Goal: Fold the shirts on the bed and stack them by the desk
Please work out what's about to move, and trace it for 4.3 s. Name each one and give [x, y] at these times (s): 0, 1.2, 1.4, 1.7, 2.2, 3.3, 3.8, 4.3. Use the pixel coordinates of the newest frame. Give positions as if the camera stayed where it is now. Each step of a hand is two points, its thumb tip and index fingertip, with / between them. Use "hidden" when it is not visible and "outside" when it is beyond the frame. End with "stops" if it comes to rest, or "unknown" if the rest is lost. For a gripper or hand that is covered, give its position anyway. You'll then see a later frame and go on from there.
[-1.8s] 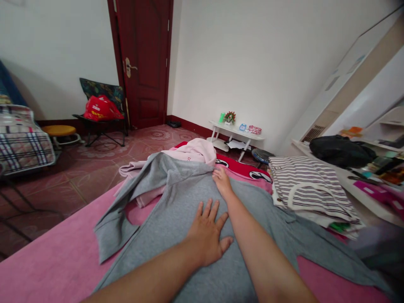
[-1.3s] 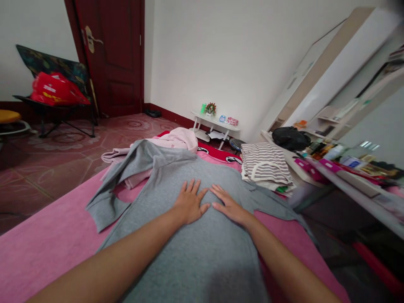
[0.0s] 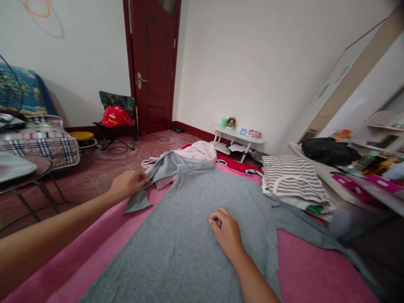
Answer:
gray long-sleeved shirt: [199, 231] [203, 234] [204, 233] [220, 235] [231, 229] [225, 222] [229, 233] [233, 229]
right hand: [213, 219]/[210, 223] [220, 197]/[230, 192] [224, 196]/[229, 198] [253, 179]/[251, 183] [253, 200]/[255, 195] [213, 178]/[214, 172] [265, 210]/[265, 215] [266, 193]/[266, 195]

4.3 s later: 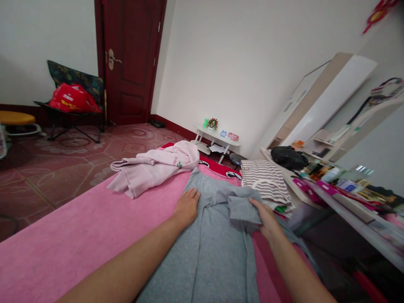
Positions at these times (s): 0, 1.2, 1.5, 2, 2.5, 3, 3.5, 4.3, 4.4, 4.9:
gray long-sleeved shirt: [215, 236] [209, 240] [208, 242] [211, 241] [214, 237] [210, 255] [207, 259] [204, 252] [206, 248] [202, 227]
left hand: [194, 205]/[201, 194] [192, 196]/[196, 189] [196, 198]/[200, 191] [199, 200]/[203, 197] [198, 201]/[202, 198] [204, 199]/[209, 188] [204, 209]/[205, 194] [207, 157]/[211, 154] [198, 164]/[204, 162] [174, 205]/[181, 204]

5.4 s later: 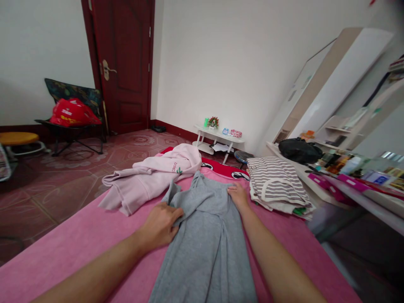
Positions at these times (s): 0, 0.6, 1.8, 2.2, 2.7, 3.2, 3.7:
gray long-sleeved shirt: [205, 234] [202, 243] [203, 246] [211, 248] [212, 247] [208, 242] [209, 246]
left hand: [175, 225]/[182, 221] [159, 192]/[172, 184] unknown
right hand: [231, 188]/[231, 180] [223, 197]/[224, 189] [225, 197]/[232, 186] [237, 196]/[236, 188] [236, 195]/[233, 194] [226, 193]/[229, 192] [233, 190]/[232, 189]

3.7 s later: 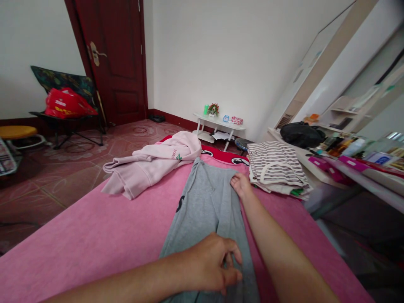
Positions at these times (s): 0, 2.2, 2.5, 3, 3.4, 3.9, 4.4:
gray long-sleeved shirt: [208, 223] [212, 258] [212, 252] [217, 204] [217, 238] [209, 242] [211, 240]
left hand: [238, 277]/[242, 270] [149, 266]/[168, 260] unknown
right hand: [232, 174]/[231, 173] outside outside [250, 205]/[244, 205] [254, 267]/[242, 254] [222, 201]/[220, 194] [229, 184]/[222, 181]

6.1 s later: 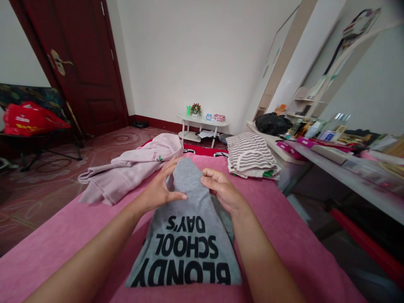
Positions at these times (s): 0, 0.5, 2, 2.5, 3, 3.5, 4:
left hand: [188, 198]/[187, 166] [169, 213]/[171, 208] [177, 190]/[175, 186] [171, 247]/[170, 242] [175, 212]/[175, 208] [168, 210]/[171, 206] [181, 235]/[186, 225]
right hand: [198, 178]/[198, 181] [225, 215]/[225, 209] [207, 196]/[206, 195] [205, 231]/[196, 228] [205, 209]/[204, 197] [208, 211]/[207, 199] [207, 211]/[204, 201]

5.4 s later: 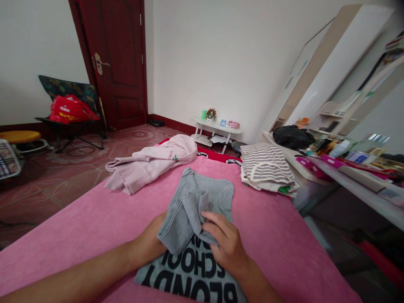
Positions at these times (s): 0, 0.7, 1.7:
gray long-sleeved shirt: [197, 234] [203, 213] [204, 217]
right hand: [214, 234]/[201, 228] [231, 188]/[237, 180] [215, 193]/[214, 180]

